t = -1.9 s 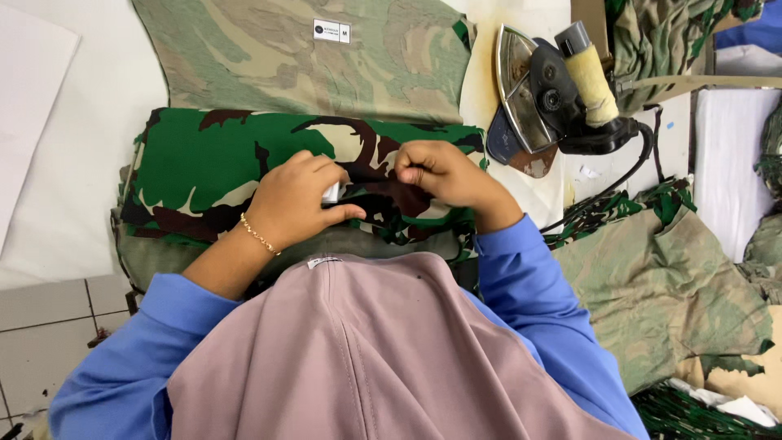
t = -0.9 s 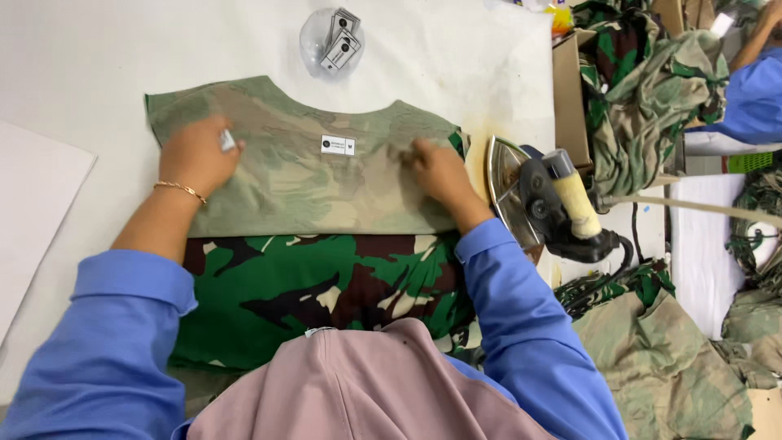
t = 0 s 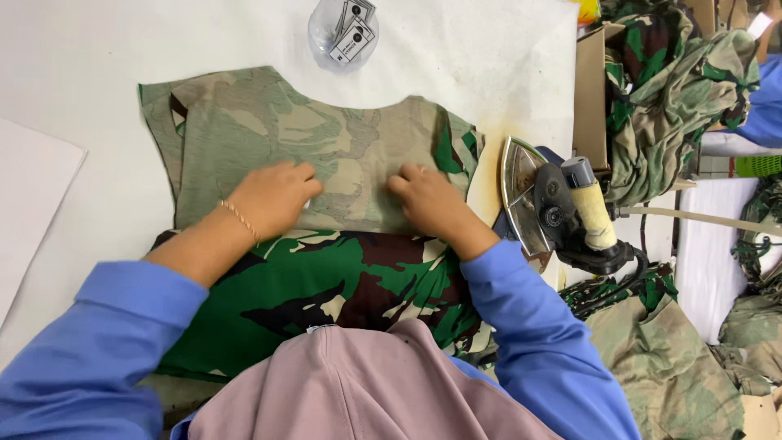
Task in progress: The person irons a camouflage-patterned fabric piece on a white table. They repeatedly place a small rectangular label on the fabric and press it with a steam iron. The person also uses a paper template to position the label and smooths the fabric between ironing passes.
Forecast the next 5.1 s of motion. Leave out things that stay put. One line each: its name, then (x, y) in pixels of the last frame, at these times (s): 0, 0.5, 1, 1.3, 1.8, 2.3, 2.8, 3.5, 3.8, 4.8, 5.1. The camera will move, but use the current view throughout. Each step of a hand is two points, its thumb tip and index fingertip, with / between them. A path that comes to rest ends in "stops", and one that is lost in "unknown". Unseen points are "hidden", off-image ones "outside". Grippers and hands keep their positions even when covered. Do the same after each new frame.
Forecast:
stack of small white labels: (307, 203) hidden hidden hidden (317, 265) (331, 276) (335, 277) (311, 133) (315, 141) (278, 164) (151, 275)
small white size label: hidden hidden hidden hidden hidden (332, 289) (336, 290) (345, 145) (344, 140) stops
left hand: (300, 190)/(304, 192) (245, 151)/(263, 143) (307, 134)/(315, 111) (179, 145)/(194, 103) (310, 243)/(350, 214) (316, 245)/(365, 219) (327, 245)/(366, 224) (321, 155)/(319, 131) (324, 153)/(323, 127) (292, 171)/(293, 146) (187, 260)/(185, 235)
right hand: (410, 201)/(398, 190) (403, 177)/(397, 151) (371, 160)/(357, 121) (446, 174)/(446, 136) (335, 270)/(331, 246) (332, 284)/(341, 273) (332, 283)/(347, 277) (363, 149)/(365, 140) (357, 155)/(360, 131) (457, 148)/(475, 113) (547, 187)/(567, 167)

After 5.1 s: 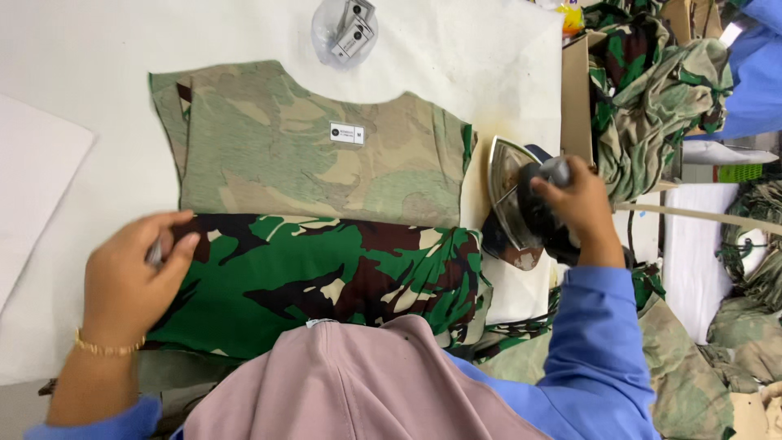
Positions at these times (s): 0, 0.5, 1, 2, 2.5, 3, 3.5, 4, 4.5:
steam iron: (544, 205) (363, 145) (504, 180) (544, 199) stops
stack of small white labels: (155, 253) (193, 266) (132, 292) (341, 300) (209, 169) (213, 106) (217, 55) (300, 204) (258, 73)
camouflage fabric panel: (324, 271) (324, 271) (324, 271) (310, 267) (338, 192) (330, 162) (326, 159) (328, 159) (332, 160)
left hand: (191, 240)/(189, 217) (222, 251)/(227, 231) (150, 275)/(161, 266) (349, 299)/(344, 300) (211, 182)/(230, 168) (238, 107)/(239, 105) (223, 67)/(219, 50) (296, 205)/(303, 207) (255, 83)/(261, 79)
right hand: (534, 182)/(552, 164) (330, 113)/(356, 92) (492, 134)/(510, 138) (386, 307)/(402, 284) (482, 204)/(481, 200) (431, 119)/(429, 107) (418, 104)/(422, 90) (399, 208)/(397, 200) (382, 166)/(390, 128)

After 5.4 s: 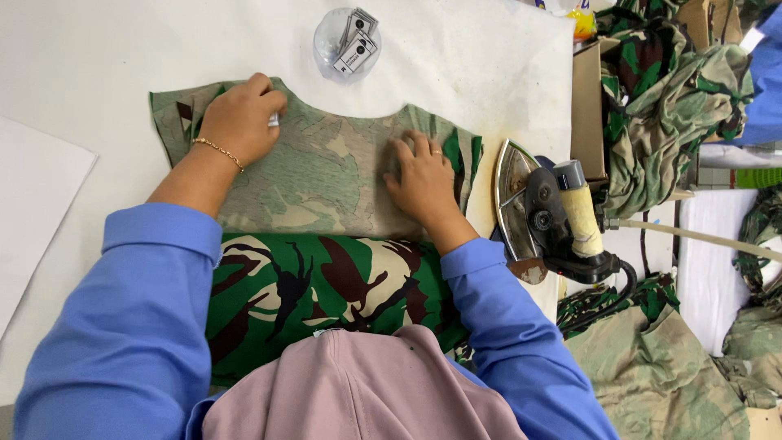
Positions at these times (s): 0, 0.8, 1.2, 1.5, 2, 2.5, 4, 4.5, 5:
steam iron: (555, 213) (555, 213) (555, 213) (555, 213) (555, 213) (555, 213) (373, 159) (482, 188) (550, 215)
stack of small white labels: (274, 120) (316, 187) (341, 227) (330, 265) (295, 233) (319, 149) (262, 224) (259, 223) (304, 281)
small white size label: hidden hidden hidden (334, 270) (360, 217) (351, 152) hidden (350, 149) (350, 149)
left hand: (268, 116)/(276, 111) (341, 229)/(353, 239) (350, 205)/(376, 194) (331, 233)/(353, 217) (302, 201)/(321, 189) (333, 168)/(331, 142) (271, 224)/(273, 201) (271, 223)/(272, 202) (306, 278)/(315, 262)
right hand: (389, 177)/(391, 139) (446, 209)/(455, 201) (404, 212)/(406, 206) (332, 261)/(333, 236) (378, 212)/(380, 204) (361, 166)/(367, 140) (345, 137)/(376, 111) (465, 140)/(500, 135) (426, 313)/(431, 278)

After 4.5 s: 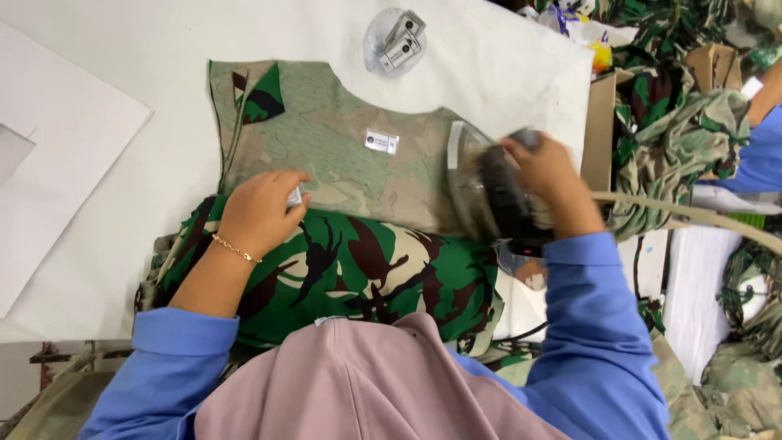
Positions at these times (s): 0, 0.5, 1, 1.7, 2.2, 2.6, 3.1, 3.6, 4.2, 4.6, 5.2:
steam iron: (501, 193) (558, 227) stops
stack of small white labels: (295, 197) (329, 258) (367, 319) (242, 247) (298, 118) (287, 77) (301, 164) (325, 193) (244, 92) (369, 293) (379, 305)
camouflage fabric panel: (336, 266) (336, 266) (338, 259) (368, 245) (368, 166) (359, 167) (369, 163) (359, 159) stops
left hand: (306, 198)/(308, 179) (332, 255)/(343, 240) (379, 326)/(381, 311) (240, 268)/(273, 229) (317, 125)/(297, 113) (292, 79)/(292, 73) (297, 154)/(307, 147) (316, 181)/(327, 186) (254, 100)/(256, 68) (375, 253)/(405, 248) (377, 264)/(408, 257)
right hand: (494, 145)/(524, 146) (443, 299)/(451, 267) (420, 312)/(424, 315) (514, 296)/(503, 285) (442, 148)/(452, 152) (446, 111)/(453, 113) (419, 166)/(421, 136) (436, 206)/(423, 202) (431, 216)/(430, 204) (381, 298)/(386, 278) (385, 310)/(396, 299)

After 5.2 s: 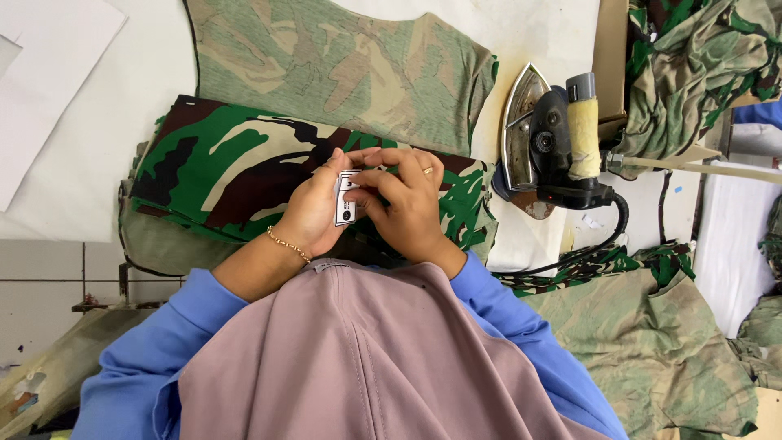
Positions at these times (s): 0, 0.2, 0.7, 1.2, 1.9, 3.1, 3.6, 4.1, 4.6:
steam iron: (557, 138) (557, 138) (557, 138) (557, 138) (557, 138) (557, 138) (553, 135) (484, 92) (382, 48)
stack of small white labels: (347, 198) (348, 195) (349, 189) (348, 189) (314, 22) (330, 41) (191, 63) (277, 93) (272, 89)
small white size label: (348, 202) (349, 198) (350, 193) (351, 191) (365, 48) stops
left hand: (339, 150)/(378, 151) (345, 145)/(384, 144) (348, 150)/(383, 135) (343, 153)/(389, 133) (335, 48)/(329, 26) (339, 55)/(342, 30) (230, 60)/(223, 42) (288, 90)/(288, 76) (283, 90)/(277, 71)
right hand: (345, 191)/(354, 177) (346, 185)/(361, 174) (351, 178)/(367, 163) (354, 177)/(364, 177) (382, 56)/(387, 49) (369, 58)/(373, 36) (565, 99)/(581, 98) (481, 49)/(508, 43) (360, 2)/(397, 5)

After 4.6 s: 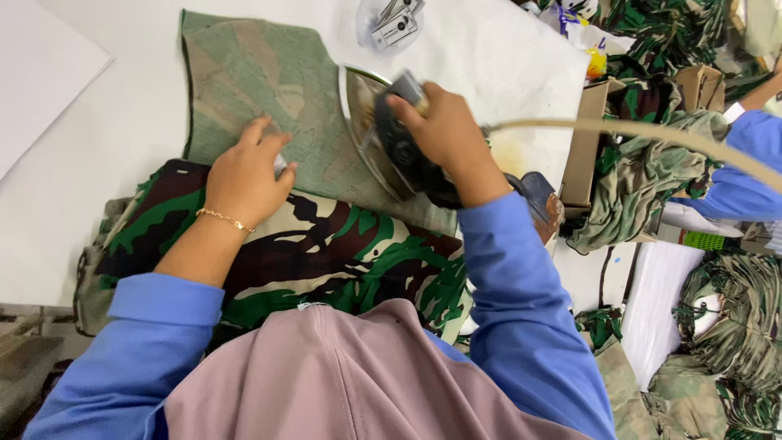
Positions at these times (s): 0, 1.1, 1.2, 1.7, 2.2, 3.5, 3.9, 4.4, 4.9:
steam iron: (397, 137) (542, 239) stops
stack of small white labels: (280, 165) (330, 296) (327, 298) (217, 246) (254, 79) (322, 149) (346, 188) (219, 56) (268, 25)
camouflage fabric panel: (305, 251) (310, 257) (311, 259) (320, 255) (341, 145) (351, 137) (355, 138) (341, 133) (348, 138)
left hand: (293, 170)/(287, 145) (344, 306)/(345, 281) (342, 306)/(345, 283) (224, 259)/(229, 241) (262, 87)/(247, 85) (317, 146)/(329, 143) (338, 182)/(346, 193) (231, 64)/(220, 57) (300, 43)/(269, 32)
right hand: (387, 102)/(418, 100) (379, 318)/(392, 303) (387, 311)/(397, 309) (402, 302)/(412, 285) (431, 153)/(441, 149) (440, 182)/(441, 172) (404, 184)/(402, 173) (411, 200)/(429, 190) (423, 134)/(434, 122)

